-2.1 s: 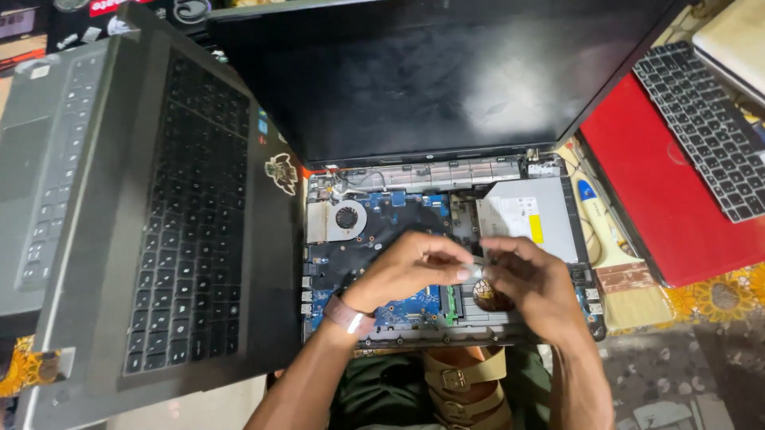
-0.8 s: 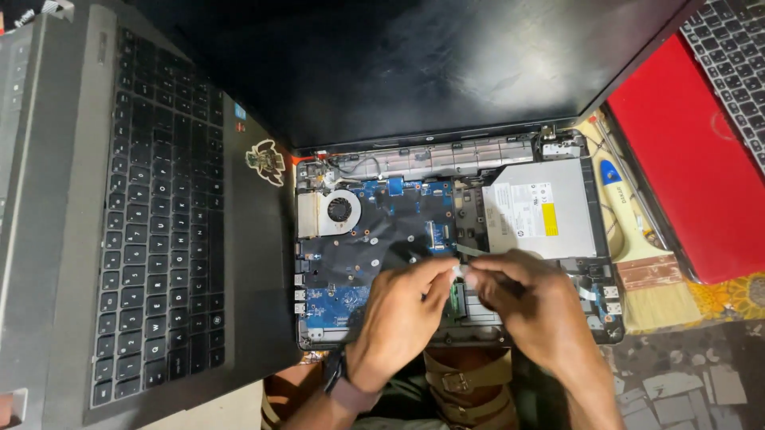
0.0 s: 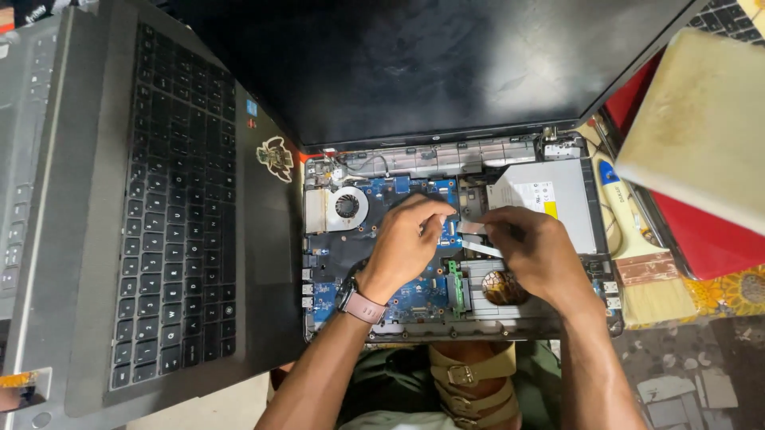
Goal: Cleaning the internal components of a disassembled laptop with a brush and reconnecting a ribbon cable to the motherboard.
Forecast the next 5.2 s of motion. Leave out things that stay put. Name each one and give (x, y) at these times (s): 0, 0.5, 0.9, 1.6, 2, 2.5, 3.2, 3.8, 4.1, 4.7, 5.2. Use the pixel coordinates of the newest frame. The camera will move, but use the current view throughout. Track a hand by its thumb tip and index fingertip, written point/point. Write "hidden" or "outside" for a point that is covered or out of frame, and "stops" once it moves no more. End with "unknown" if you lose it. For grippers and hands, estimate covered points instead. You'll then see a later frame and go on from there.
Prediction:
short white ribbon cable: (471, 227) (467, 226) (465, 228) (465, 230) (465, 231) (468, 227) (459, 220) (469, 212) (467, 213) (459, 211) (453, 211)
left hand: (439, 217)/(455, 211) (439, 221)/(455, 213) (439, 222)/(456, 212) (439, 222)/(453, 214) (437, 221)/(453, 212) (435, 217)/(453, 210) (423, 218)/(442, 206) (445, 221)/(448, 216) (445, 221)/(448, 217) (439, 220)/(449, 219) (436, 218)/(447, 219)
right hand: (497, 232)/(479, 222) (484, 226)/(472, 216) (469, 232)/(458, 224) (462, 233)/(457, 232) (476, 228)/(463, 230) (467, 234)/(454, 231) (467, 227)/(454, 211) (476, 222)/(472, 207) (476, 219)/(468, 207) (470, 225)/(461, 212) (458, 219)/(454, 217)

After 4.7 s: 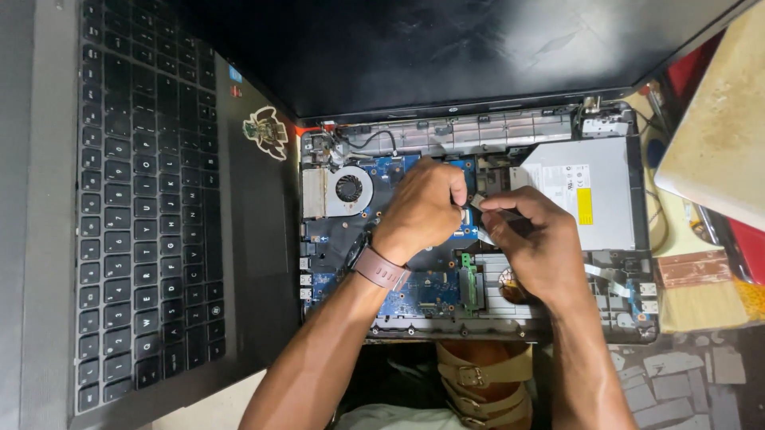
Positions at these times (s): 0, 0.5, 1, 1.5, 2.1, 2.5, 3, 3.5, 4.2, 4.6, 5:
short white ribbon cable: (478, 202) (470, 200) (470, 202) (483, 204) (473, 218) stops
left hand: (454, 208)/(465, 208) (450, 207)/(463, 209) (450, 207)/(460, 212) (476, 213)/(466, 208) (456, 209)/(467, 206) (451, 208)/(465, 206) (442, 210)/(457, 215) (443, 212)/(457, 215) (457, 212)/(465, 207) stops
right hand: (489, 218)/(480, 203) (476, 211)/(472, 208) (481, 212)/(476, 218) (492, 213)/(480, 198) (487, 221)/(476, 216) (482, 213)/(474, 212) (487, 215)/(472, 219) (483, 219)/(470, 224) (477, 214)/(474, 216) (480, 213)/(476, 217) (482, 207)/(475, 211)

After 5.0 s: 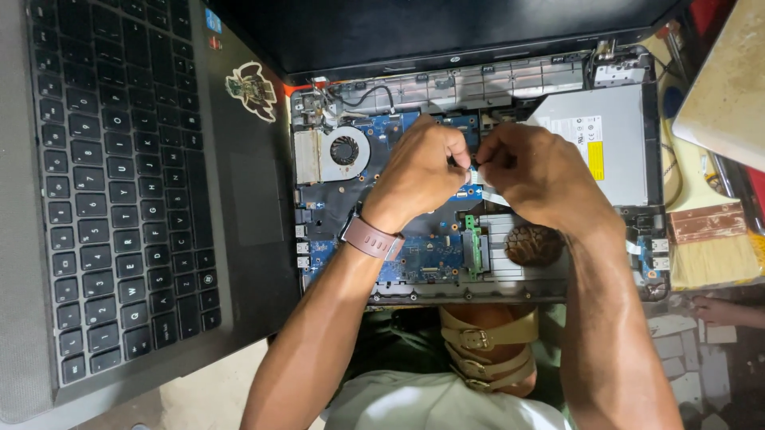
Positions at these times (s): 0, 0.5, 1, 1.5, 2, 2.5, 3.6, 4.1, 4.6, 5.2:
short white ribbon cable: (476, 176) (477, 175) (483, 176) (490, 173) (489, 185) (492, 182) (531, 147) (546, 148) stops
left hand: (459, 172)/(467, 167) (464, 171)/(469, 162) (452, 169)/(465, 174) (464, 160)/(467, 166) (497, 171)/(467, 171) (491, 184)/(483, 172) (456, 170)/(464, 165) (473, 177)/(463, 161) stops
right hand: (487, 164)/(479, 168) (490, 159)/(475, 166) (492, 161)/(482, 167) (533, 163)/(504, 145) (502, 162)/(493, 160) (516, 162)/(496, 157) (529, 147)/(531, 134) (558, 157)/(547, 123) (556, 157)/(548, 121) (554, 148)/(544, 129)

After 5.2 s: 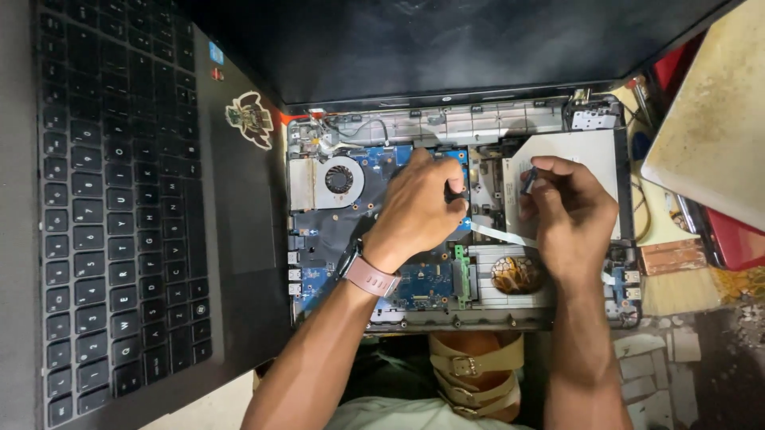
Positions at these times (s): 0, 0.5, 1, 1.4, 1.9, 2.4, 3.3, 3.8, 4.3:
short white ribbon cable: (530, 180) (528, 182) (530, 181) (522, 185) (489, 219) (504, 208) (482, 206) (471, 209) (472, 211)
left hand: (462, 205)/(457, 195) (459, 205)/(458, 194) (444, 198)/(456, 194) (445, 207)/(475, 209) (457, 221)/(475, 224) (448, 249)/(473, 232) (446, 213)/(471, 195) (457, 205)/(471, 182) (457, 203)/(471, 183)
right hand: (541, 184)/(531, 166) (541, 187)/(532, 169) (540, 187)/(532, 166) (520, 195)/(523, 176) (508, 185)/(507, 174) (524, 177)/(516, 166) (480, 212)/(488, 195) (485, 211)/(483, 204) (478, 210)/(478, 207)

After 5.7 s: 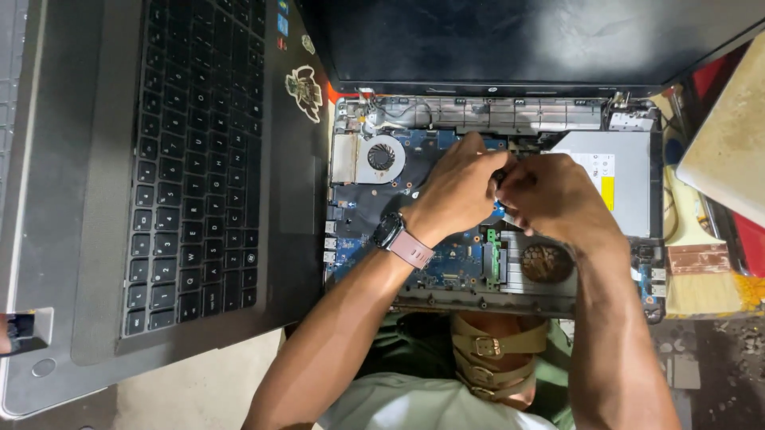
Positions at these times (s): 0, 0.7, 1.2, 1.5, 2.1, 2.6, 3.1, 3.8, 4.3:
short white ribbon cable: (498, 201) (504, 195) (504, 201) (505, 196) (509, 201) (515, 199) (519, 200) stops
left hand: (490, 188)/(505, 172) (486, 185)/(511, 157) (487, 184)/(509, 157) (493, 214)/(515, 168) (498, 221)/(507, 195) (500, 218)/(505, 187) (497, 218)/(507, 181) (498, 220)/(522, 192) (508, 200)/(517, 194)
right hand: (506, 192)/(505, 191) (516, 191)/(514, 194) (516, 191)/(511, 200) (515, 192)/(511, 193) (520, 199)/(517, 199) (519, 197)/(508, 194) (518, 194)/(508, 186) (537, 186)/(532, 179) (531, 188)/(532, 163)

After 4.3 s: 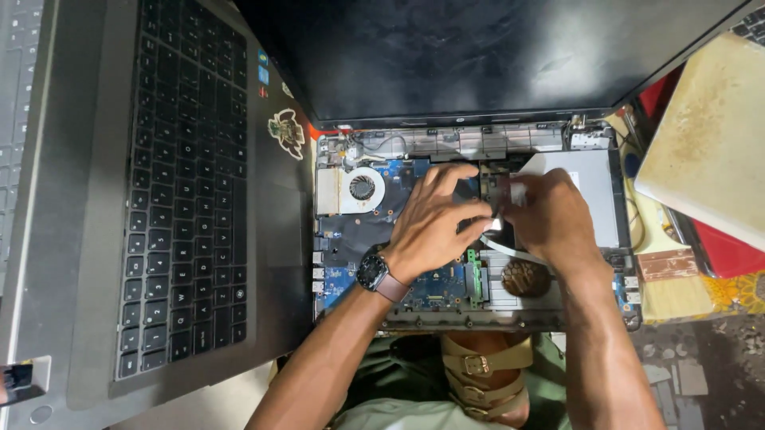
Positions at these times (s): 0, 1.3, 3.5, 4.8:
short white ribbon cable: (495, 223) (525, 227) (490, 226) (493, 228)
left hand: (482, 220)/(490, 213) (503, 219)/(490, 220) unknown
right hand: (503, 207)/(502, 183) (529, 190)/(523, 175) (507, 208)/(504, 195) (676, 331)/(639, 300)

